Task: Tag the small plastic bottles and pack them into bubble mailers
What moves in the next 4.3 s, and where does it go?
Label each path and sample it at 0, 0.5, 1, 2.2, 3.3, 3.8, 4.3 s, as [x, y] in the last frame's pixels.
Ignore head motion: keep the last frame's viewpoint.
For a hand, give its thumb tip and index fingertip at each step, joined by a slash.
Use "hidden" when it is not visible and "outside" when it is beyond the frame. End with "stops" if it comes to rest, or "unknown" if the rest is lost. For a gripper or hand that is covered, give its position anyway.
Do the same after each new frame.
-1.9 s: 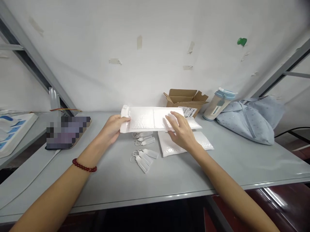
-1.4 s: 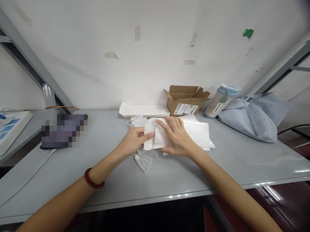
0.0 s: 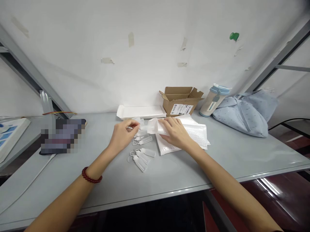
small tagged plastic bottle: hidden hidden [136, 122] [136, 122] [138, 122] [145, 126] hidden
left hand: [139, 126]/[140, 127] [146, 130]/[150, 130] [126, 126]/[127, 126] [153, 138]/[159, 138] [133, 123]/[133, 126] [139, 125]/[140, 128] [150, 136]/[155, 140]
right hand: [162, 133]/[159, 122] [161, 133]/[156, 123] [163, 130]/[160, 119] [161, 134]/[155, 127] [163, 131]/[159, 122] [162, 133]/[156, 124] [159, 136]/[152, 128]

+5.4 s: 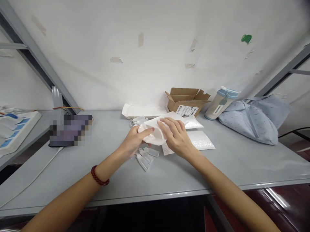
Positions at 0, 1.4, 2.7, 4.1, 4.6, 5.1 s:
white bubble mailer: [163, 127] [184, 138] [187, 138] [187, 138] hidden hidden
white bubble mailer: [145, 111] [145, 111] [148, 110] [160, 116] [181, 133] [182, 134]
left hand: [155, 128]/[154, 131] [170, 140]/[168, 142] [150, 115]/[150, 117] [132, 113]/[129, 109] [154, 128]/[154, 124] [155, 130]/[152, 131]
right hand: [167, 132]/[157, 122] [190, 119]/[181, 117] [179, 126]/[174, 126] [177, 124]/[166, 114] [161, 142]/[162, 117] [160, 142]/[160, 119]

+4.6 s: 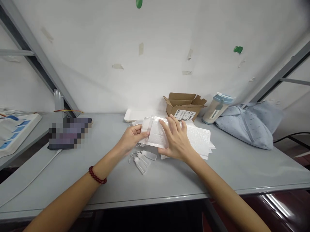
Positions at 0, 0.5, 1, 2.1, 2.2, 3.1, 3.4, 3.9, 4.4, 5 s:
small tagged plastic bottle: hidden hidden hidden [141, 123] [140, 123] [149, 122] hidden hidden hidden hidden
left hand: [152, 131]/[153, 128] [153, 133]/[150, 134] [142, 126]/[141, 130] [135, 125]/[134, 126] [134, 124]/[134, 125] [140, 121]/[138, 123] [148, 129]/[149, 130] [130, 124]/[131, 123] [132, 124]/[133, 126] [136, 123]/[136, 124]
right hand: [158, 145]/[160, 121] [158, 146]/[158, 123] [165, 135]/[163, 124] [166, 135]/[164, 122] [166, 135]/[164, 122] [166, 135]/[164, 121] [163, 137]/[160, 125] [166, 134]/[164, 122] stops

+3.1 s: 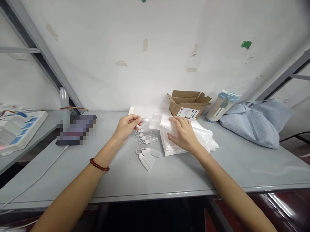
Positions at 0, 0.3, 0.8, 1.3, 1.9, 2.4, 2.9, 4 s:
left hand: [144, 118]/[143, 121] [152, 126]/[152, 127] [134, 122]/[134, 121] [136, 122]/[136, 123] [140, 120]/[140, 122] [153, 130]/[156, 130] [154, 128]/[157, 134] [139, 132]/[138, 131]
right hand: [170, 133]/[168, 119] [167, 134]/[164, 122] [170, 131]/[168, 120] [170, 132]/[167, 120] [170, 132]/[167, 121] [167, 135]/[162, 124] [166, 135]/[162, 125] [171, 129]/[170, 118]

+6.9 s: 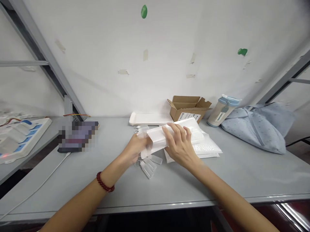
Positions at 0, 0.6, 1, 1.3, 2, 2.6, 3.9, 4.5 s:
white bubble mailer: [173, 135] [185, 135] [197, 135] [211, 131] [196, 128] [193, 127] stops
left hand: [155, 137]/[155, 139] [153, 133]/[155, 140] [156, 138]/[162, 135] [161, 134]/[166, 133] [164, 129]/[166, 129] [162, 128]/[165, 128] [148, 122]/[149, 124] [143, 124]/[147, 124]
right hand: [171, 140]/[162, 128] [171, 139]/[159, 135] [172, 139]/[162, 137] [175, 133]/[169, 132] [179, 129]/[178, 123] [172, 140]/[179, 120] [174, 135]/[176, 124] [172, 133]/[169, 120]

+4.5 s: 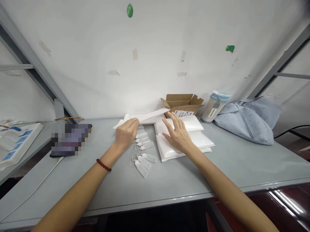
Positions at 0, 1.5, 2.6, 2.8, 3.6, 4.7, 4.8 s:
white bubble mailer: [142, 118] [180, 133] [179, 137] [178, 138] [181, 134] [174, 138] [175, 138]
small tagged plastic bottle: hidden [141, 129] [152, 135] hidden hidden hidden hidden
small tagged plastic bottle: [149, 157] [149, 157] [149, 157] [149, 157] [149, 157] [147, 132] [151, 135]
left hand: [137, 124]/[140, 124] [137, 130]/[137, 134] [150, 137]/[150, 136] [151, 134]/[155, 130] [135, 148]/[136, 150] [142, 130]/[142, 132] [146, 134]/[147, 135]
right hand: [165, 131]/[162, 119] [167, 134]/[164, 123] [163, 139]/[158, 129] [162, 139]/[158, 129] [166, 133]/[167, 120] [161, 140]/[159, 126] [160, 141]/[158, 128]

